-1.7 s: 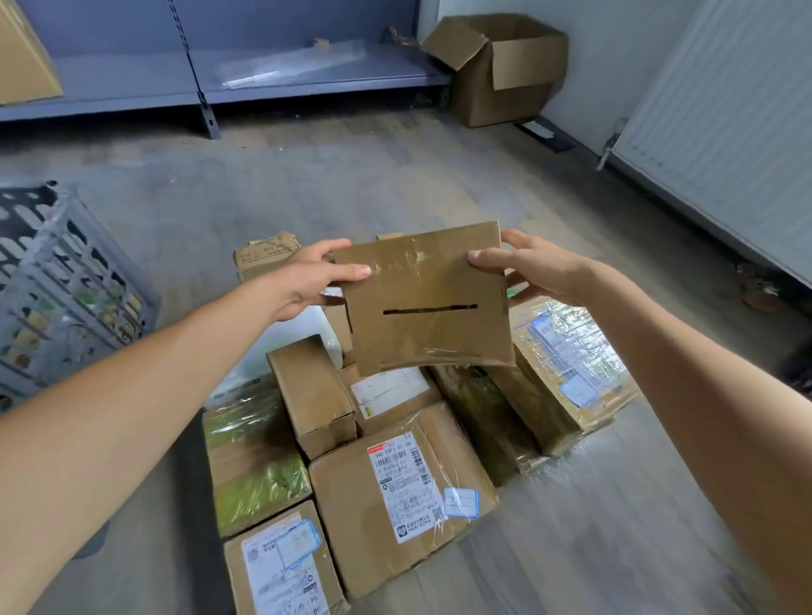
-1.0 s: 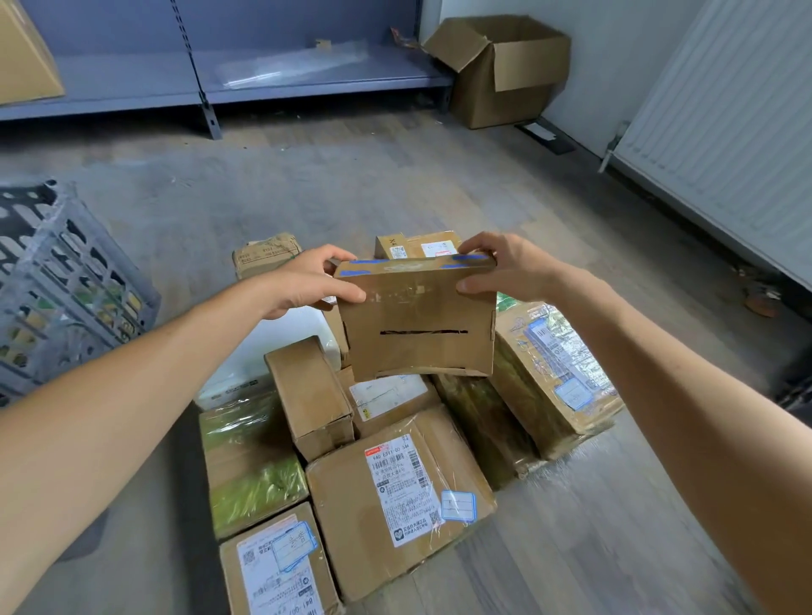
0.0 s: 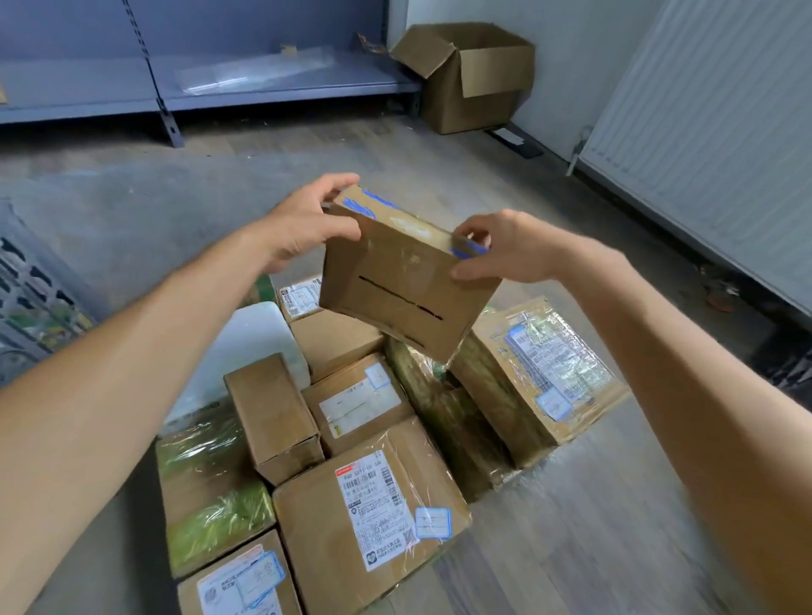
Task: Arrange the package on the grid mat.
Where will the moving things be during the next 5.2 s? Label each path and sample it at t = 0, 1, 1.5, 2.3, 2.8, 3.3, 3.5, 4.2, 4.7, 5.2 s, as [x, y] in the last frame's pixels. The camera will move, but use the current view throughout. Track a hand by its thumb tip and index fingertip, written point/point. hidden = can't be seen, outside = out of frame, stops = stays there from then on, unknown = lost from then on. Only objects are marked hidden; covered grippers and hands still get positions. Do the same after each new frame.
flat cardboard box with blue marks and a black line: [406, 276] [488, 296] [485, 297] [472, 303] [500, 291] stops
left hand: [360, 235]/[361, 183] [480, 302]/[453, 268] [476, 310]/[449, 274] [461, 336]/[440, 262] [273, 244]/[237, 167] outside outside outside outside outside
right hand: [452, 269]/[452, 240] [534, 269]/[516, 256] [526, 276]/[505, 255] [515, 302]/[491, 235] [279, 206]/[292, 135] outside outside outside outside outside

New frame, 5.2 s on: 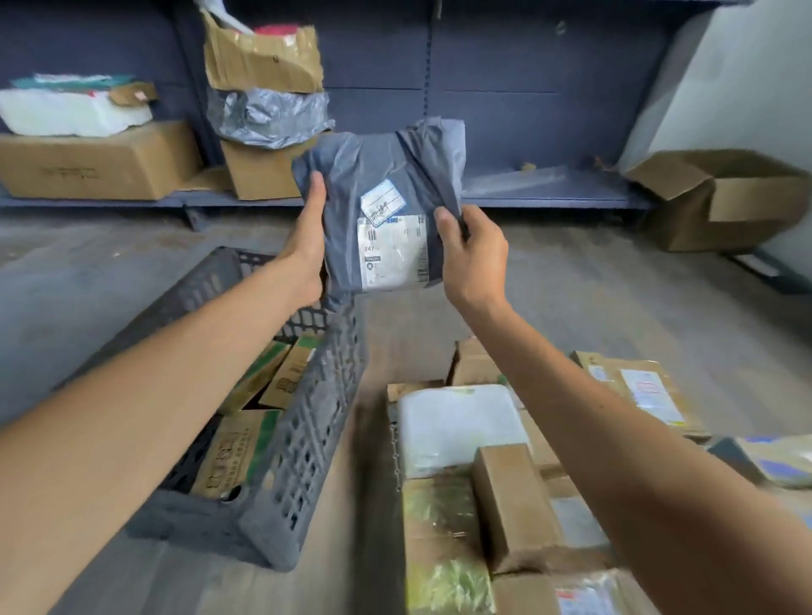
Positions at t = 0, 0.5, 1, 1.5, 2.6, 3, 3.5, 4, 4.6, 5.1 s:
gray plastic mailer bag with white labels: [384, 213] [607, 276] [670, 373] [652, 400] [649, 456] [627, 467] [616, 483] [615, 500] [602, 512] [618, 523]
left hand: [324, 169]/[351, 207] [547, 240]/[558, 263] [613, 346]/[631, 376] [630, 353]/[621, 360] [674, 458]/[624, 373] [654, 478]/[632, 393] [650, 513]/[644, 427] [645, 529]/[644, 443] [637, 549]/[635, 470] [648, 544]/[632, 444]
right hand: [445, 211]/[459, 243] [672, 283]/[642, 301] [705, 353]/[663, 374] [673, 373]/[685, 389] [746, 443]/[730, 445] [687, 429]/[680, 414] [682, 462]/[672, 442] [687, 485]/[677, 469] [658, 497]/[654, 485] [665, 481]/[657, 468]

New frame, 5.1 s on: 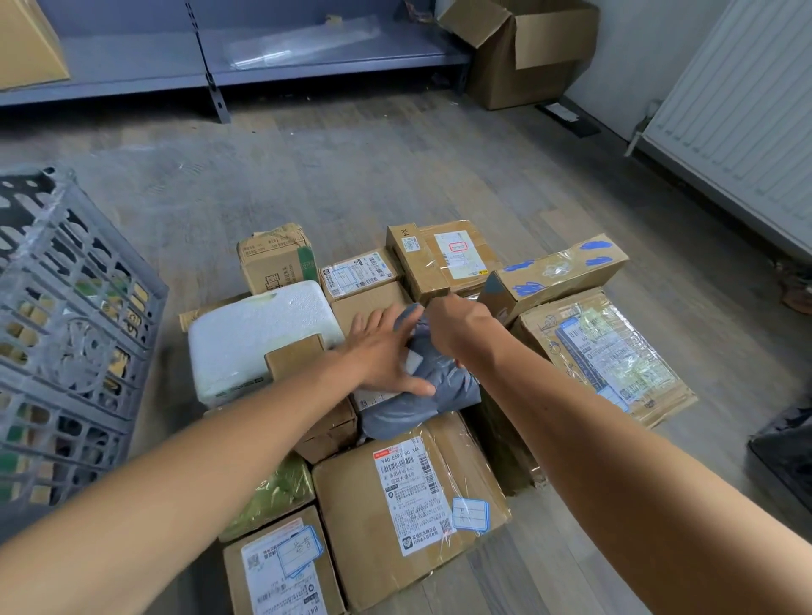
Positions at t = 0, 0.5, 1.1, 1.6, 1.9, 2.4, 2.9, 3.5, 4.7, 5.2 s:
taped cardboard box with green stripe: hidden outside outside outside outside outside outside [214, 186] [361, 220] [368, 247]
left hand: [434, 388]/[422, 303] [245, 255]/[206, 185] outside outside outside outside outside [237, 156]/[214, 112] [330, 231]/[334, 173] [338, 249]/[344, 182]
right hand: [445, 328]/[443, 318] [236, 245]/[244, 183] outside outside outside outside outside [279, 138]/[349, 83] [411, 227]/[399, 176] [431, 247]/[415, 205]

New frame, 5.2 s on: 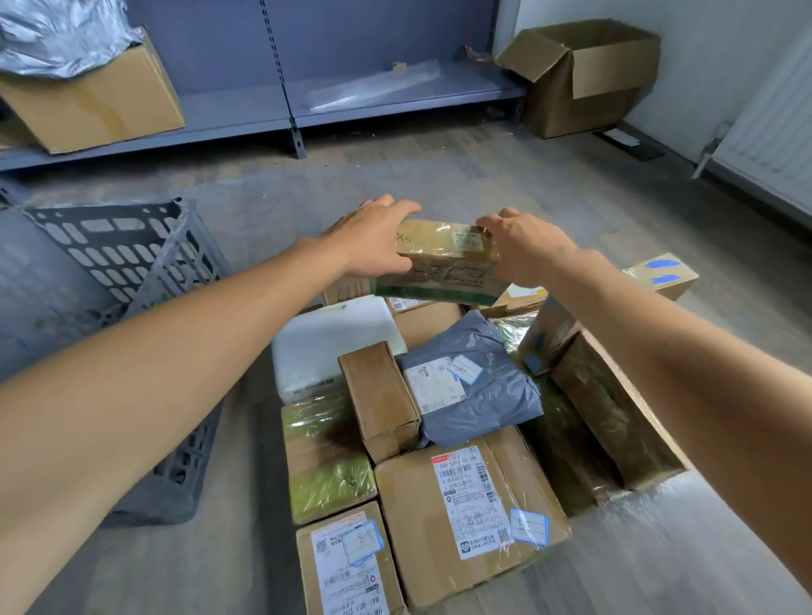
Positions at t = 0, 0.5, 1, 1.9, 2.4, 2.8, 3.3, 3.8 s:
taped cardboard box with green stripe: [438, 261] [468, 303] [464, 240] [543, 288] [554, 297] [559, 299] [552, 306] [548, 318]
left hand: [411, 263]/[418, 205] [429, 305]/[436, 268] [424, 246]/[433, 199] [525, 294]/[519, 250] [535, 313]/[529, 265] [518, 315]/[530, 270] [513, 323]/[527, 277] [478, 256]/[468, 215]
right hand: [495, 262]/[480, 225] [516, 281]/[489, 238] [516, 240]/[503, 202] [606, 256]/[570, 237] [609, 276]/[578, 251] [587, 272]/[584, 263] [591, 274]/[595, 270] [548, 218]/[567, 195]

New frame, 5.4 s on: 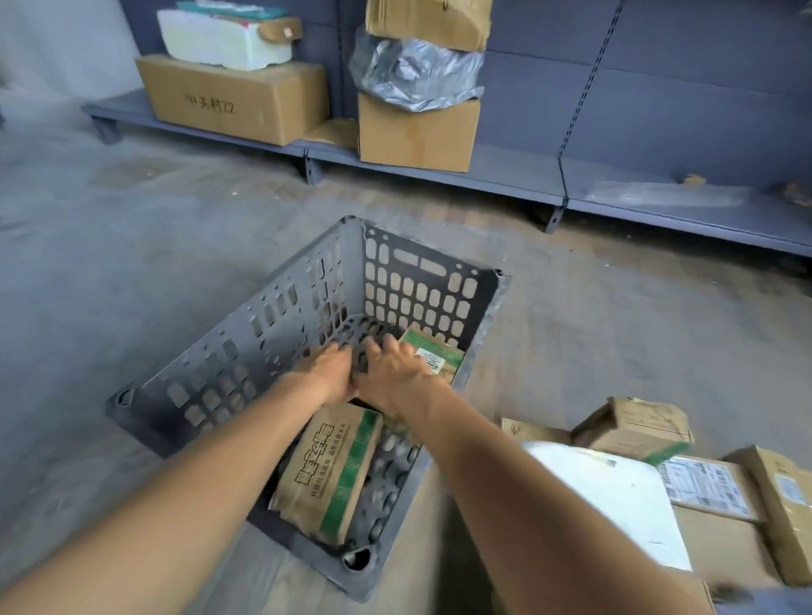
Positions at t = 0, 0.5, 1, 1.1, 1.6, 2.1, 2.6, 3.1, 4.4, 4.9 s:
cardboard box with green stripe and X4 mark: [327, 472] [327, 470] [312, 442] [312, 417] [431, 266] outside outside outside outside outside
left hand: [355, 381]/[350, 348] [324, 426]/[326, 431] [310, 395]/[300, 394] [307, 366]/[298, 372] [393, 189]/[370, 206] outside outside outside outside outside

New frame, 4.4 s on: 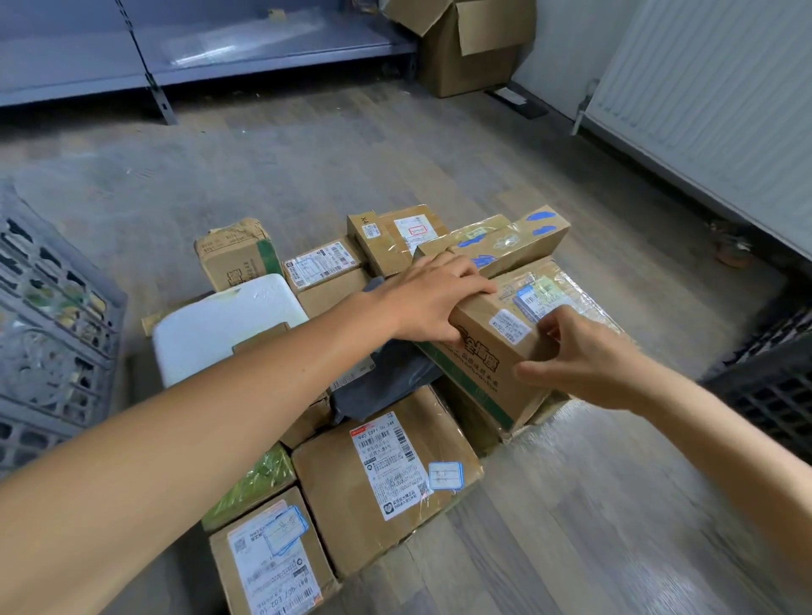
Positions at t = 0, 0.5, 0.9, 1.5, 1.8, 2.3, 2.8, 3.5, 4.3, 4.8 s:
cardboard box with green stripe and X4 mark: [492, 355] [497, 367] [509, 372] [495, 365] [488, 364] [497, 365] [489, 363] [480, 355] [491, 356] [491, 354]
left hand: [464, 333]/[494, 285] [456, 335]/[476, 284] [464, 327]/[471, 298] [455, 322]/[458, 295] [451, 323]/[450, 295] [457, 318]/[456, 291] [453, 321]/[452, 296] [447, 313]/[447, 291] [527, 430]/[533, 354] [531, 426]/[533, 356]
right hand: [514, 364]/[536, 337] [523, 414]/[555, 388] [537, 417]/[567, 394] [519, 407]/[553, 392] [511, 408]/[544, 381] [519, 409]/[549, 373] [509, 411]/[538, 387] [495, 400]/[523, 374] [566, 353]/[561, 335] [521, 323]/[556, 278]

